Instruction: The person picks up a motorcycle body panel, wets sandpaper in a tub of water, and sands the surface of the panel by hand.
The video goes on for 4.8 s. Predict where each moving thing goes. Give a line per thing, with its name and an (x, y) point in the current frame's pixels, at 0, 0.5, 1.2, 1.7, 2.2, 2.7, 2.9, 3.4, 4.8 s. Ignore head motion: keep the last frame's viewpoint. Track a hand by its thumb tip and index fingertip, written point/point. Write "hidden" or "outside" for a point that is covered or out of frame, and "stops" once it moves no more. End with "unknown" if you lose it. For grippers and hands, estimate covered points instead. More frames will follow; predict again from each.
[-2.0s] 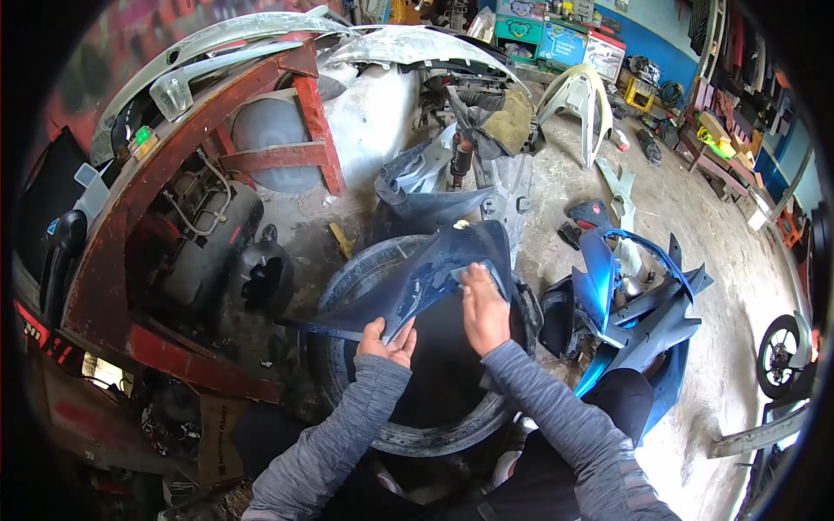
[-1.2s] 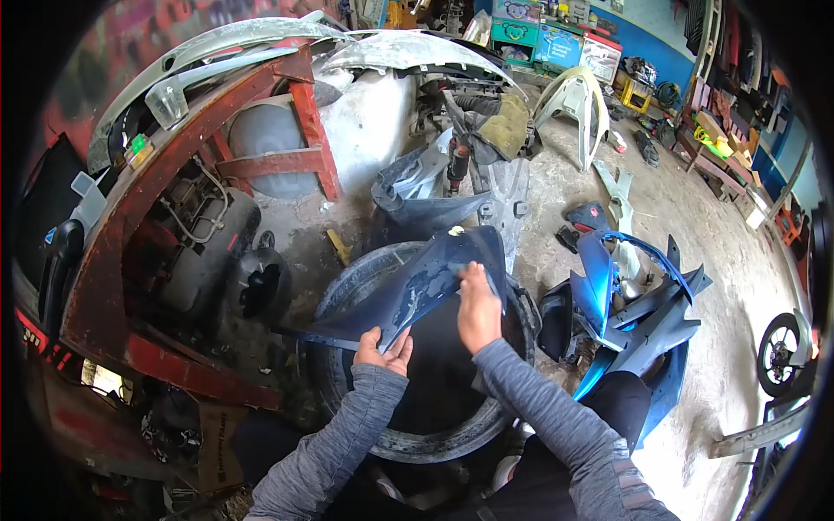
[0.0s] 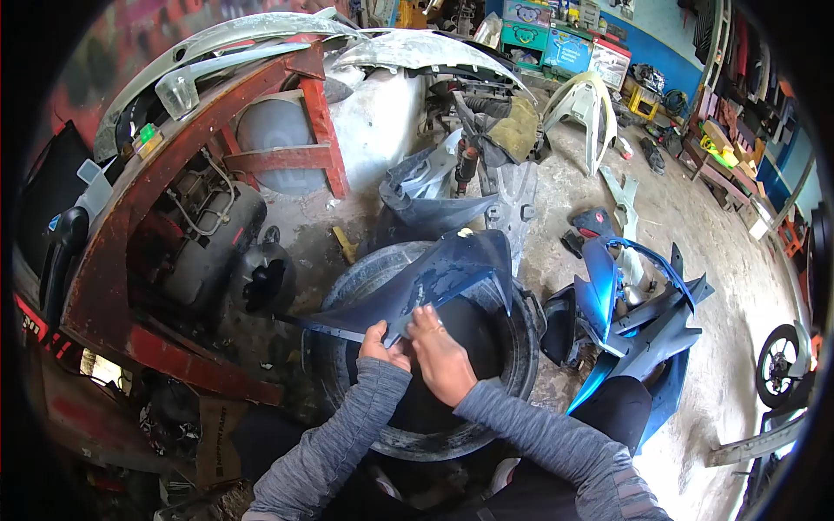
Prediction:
dark blue motorcycle body panel: (417, 284) (407, 278) (397, 270) (405, 267) (408, 250) (383, 277) (383, 278) (385, 280) (386, 294)
small piece of sandpaper: hidden hidden (462, 289) (451, 302) (448, 291) (438, 333) (446, 322) (448, 304) (478, 283)
left hand: (378, 314)/(387, 311) (369, 308)/(380, 302) (332, 284)/(350, 286) (380, 273)/(378, 275) (386, 252)/(396, 249) (383, 284)/(385, 275) (382, 284)/(387, 275) (372, 286)/(393, 269) (395, 298)/(431, 280)
right hand: (422, 340)/(413, 321) (457, 291)/(458, 281) (486, 318)/(465, 286) (463, 333)/(451, 305) (461, 322)/(445, 296) (464, 360)/(435, 336) (463, 340)/(444, 313) (457, 335)/(442, 305) (475, 307)/(478, 279)

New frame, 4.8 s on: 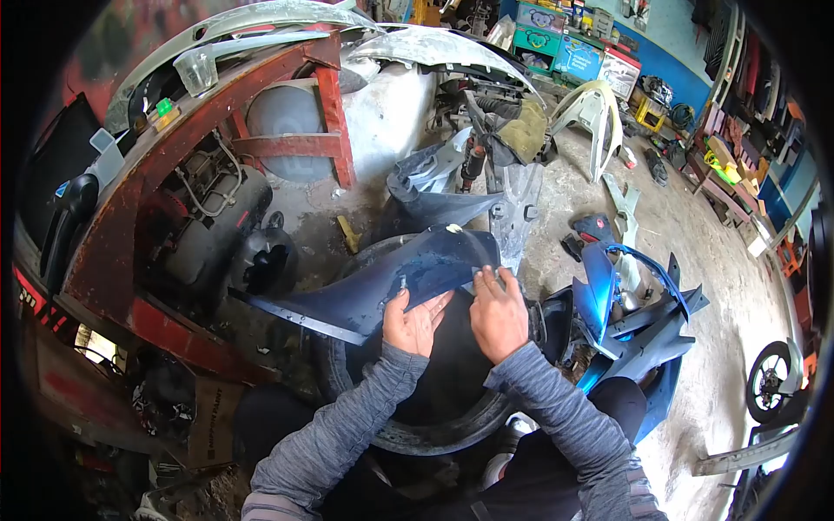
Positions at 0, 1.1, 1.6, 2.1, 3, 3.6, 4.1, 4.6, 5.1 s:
dark blue motorcycle body panel: (394, 280) (402, 279) (401, 279) (404, 280) (402, 276) (387, 261) (386, 263) (378, 256) (384, 253)
small piece of sandpaper: (483, 275) (459, 281) (470, 276) (494, 273) (485, 279) (451, 311) (448, 315) (445, 319) (432, 316)
left hand: (403, 284)/(438, 269) (415, 293)/(443, 279) (422, 294)/(444, 279) (419, 297)/(442, 278) (411, 294)/(436, 276) (387, 270)/(395, 267) (388, 279)/(389, 274) (388, 270)/(390, 266) (392, 264)/(386, 257)
right hand: (480, 298)/(483, 271) (462, 312)/(456, 279) (473, 300)/(469, 272) (491, 294)/(489, 271) (475, 299)/(473, 275) (462, 324)/(451, 304) (454, 357)/(458, 352) (457, 326)/(449, 311) (444, 329)/(426, 305)

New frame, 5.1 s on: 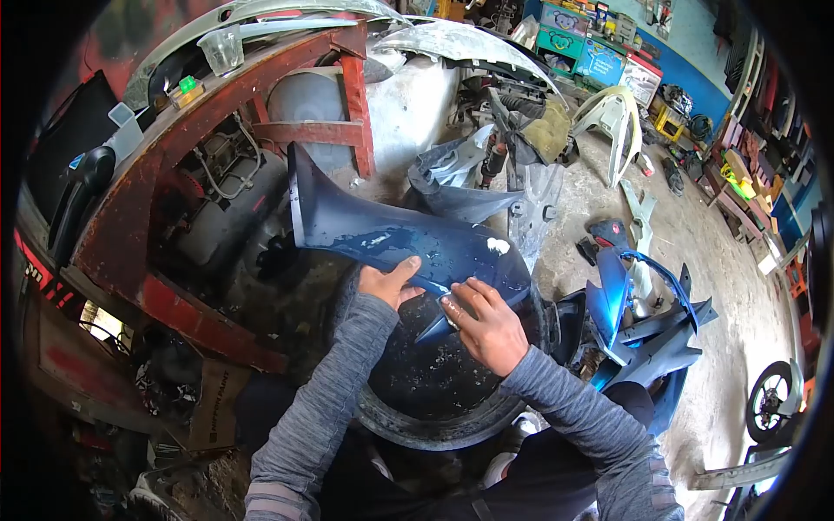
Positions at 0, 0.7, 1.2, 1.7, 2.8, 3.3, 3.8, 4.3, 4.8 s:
small piece of sandpaper: (452, 309) (466, 288) (468, 295) (478, 289) (459, 312) (450, 316) (460, 306) (483, 283) (484, 286)
left hand: (415, 254)/(408, 247) (420, 246)/(413, 241) (422, 248)/(416, 243) (421, 248)/(413, 242) (425, 245)/(416, 240) (424, 241)/(418, 242) (424, 237)/(411, 241) (427, 243)/(413, 246) (425, 245)/(418, 247)
right hand: (463, 323)/(447, 297) (473, 311)/(462, 284) (474, 318)/(464, 288) (473, 322)/(460, 293) (459, 348)/(446, 316) (457, 354)/(440, 321) (457, 347)/(439, 319) (472, 325)/(457, 293) (473, 326)/(464, 292)

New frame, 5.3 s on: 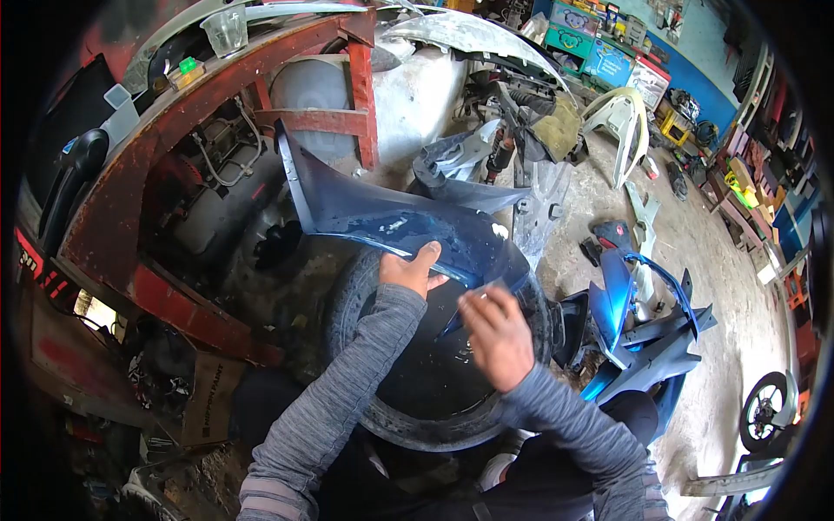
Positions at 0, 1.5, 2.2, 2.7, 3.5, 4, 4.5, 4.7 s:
dark blue motorcycle body panel: (414, 231) (415, 229) (414, 229) (425, 242) (431, 248) stops
small piece of sandpaper: (485, 290) (495, 277) (467, 314) (478, 301) (473, 299) (470, 305) (472, 296) (478, 280)
left hand: (437, 242)/(424, 233) (442, 242)/(425, 231) (435, 240)/(426, 234) (425, 241)/(420, 244) (401, 245)/(398, 248) stops
right hand: (472, 337)/(462, 302) (484, 314)/(476, 281) (456, 360)/(442, 329) (471, 343)/(457, 309) (463, 340)/(450, 311) (464, 345)/(448, 313) (464, 345)/(447, 312) (480, 320)/(475, 281)

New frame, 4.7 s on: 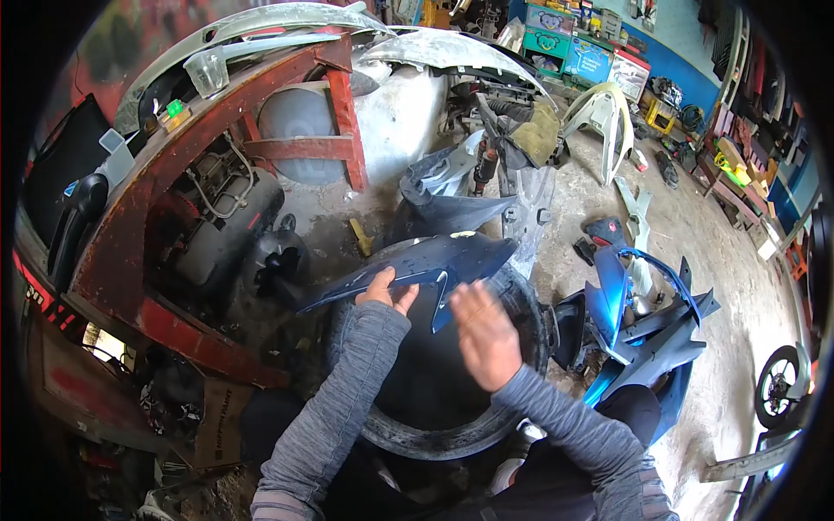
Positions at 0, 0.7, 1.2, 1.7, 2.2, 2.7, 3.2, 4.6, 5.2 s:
small piece of sandpaper: (461, 292) (452, 305) (452, 311) (465, 296) (490, 272) (457, 304) (468, 304) (485, 287) (482, 285)
left hand: (387, 263)/(388, 267) (386, 263)/(386, 268) (389, 263)/(387, 265) (388, 264)/(386, 268) (386, 268)/(384, 273) (427, 289)/(434, 290) (427, 286)/(429, 284) (421, 293)/(421, 291) (421, 293)/(421, 293)
right hand: (467, 330)/(458, 293) (456, 347)/(439, 314) (451, 353)/(432, 326) (467, 337)/(453, 302) (491, 307)/(487, 273) (463, 340)/(449, 310) (463, 348)/(447, 319) (485, 314)/(475, 290) (486, 310)/(476, 286)

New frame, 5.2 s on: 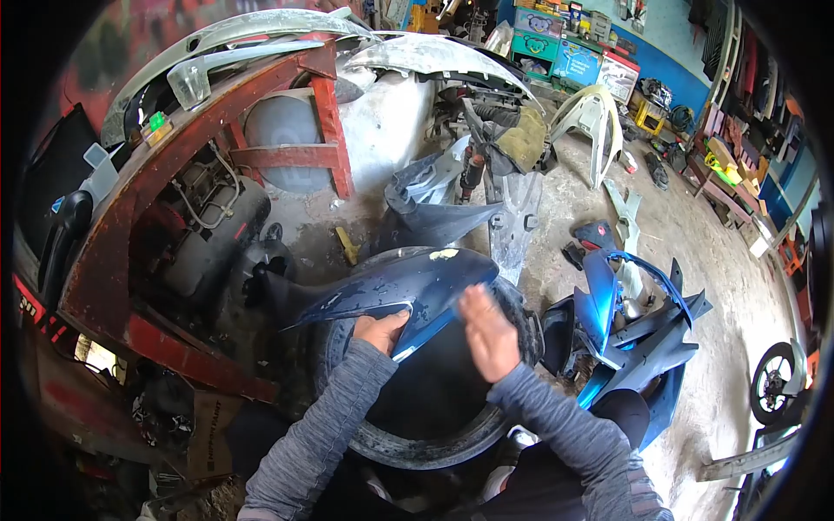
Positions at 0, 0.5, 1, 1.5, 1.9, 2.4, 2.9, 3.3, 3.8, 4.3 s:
small piece of sandpaper: (465, 297) (460, 294) (471, 283) (455, 311) (430, 325) (466, 290) (490, 268) (488, 292) (448, 317) (447, 304)
left hand: (404, 306)/(404, 305) (410, 305)/(407, 303) (405, 297)/(415, 292) (364, 276)/(404, 282) (366, 279)/(401, 279) (419, 309)/(425, 308) (382, 314)/(372, 320) (383, 320)/(380, 317) (406, 320)/(401, 320) (381, 289)/(393, 306)
right hand: (470, 323)/(459, 298) (466, 325)/(454, 300) (483, 309)/(476, 281) (459, 347)/(447, 317) (431, 370)/(414, 338) (471, 318)/(464, 288) (490, 304)/(479, 272) (485, 334)/(470, 304) (446, 352)/(436, 324) (445, 342)/(431, 313)

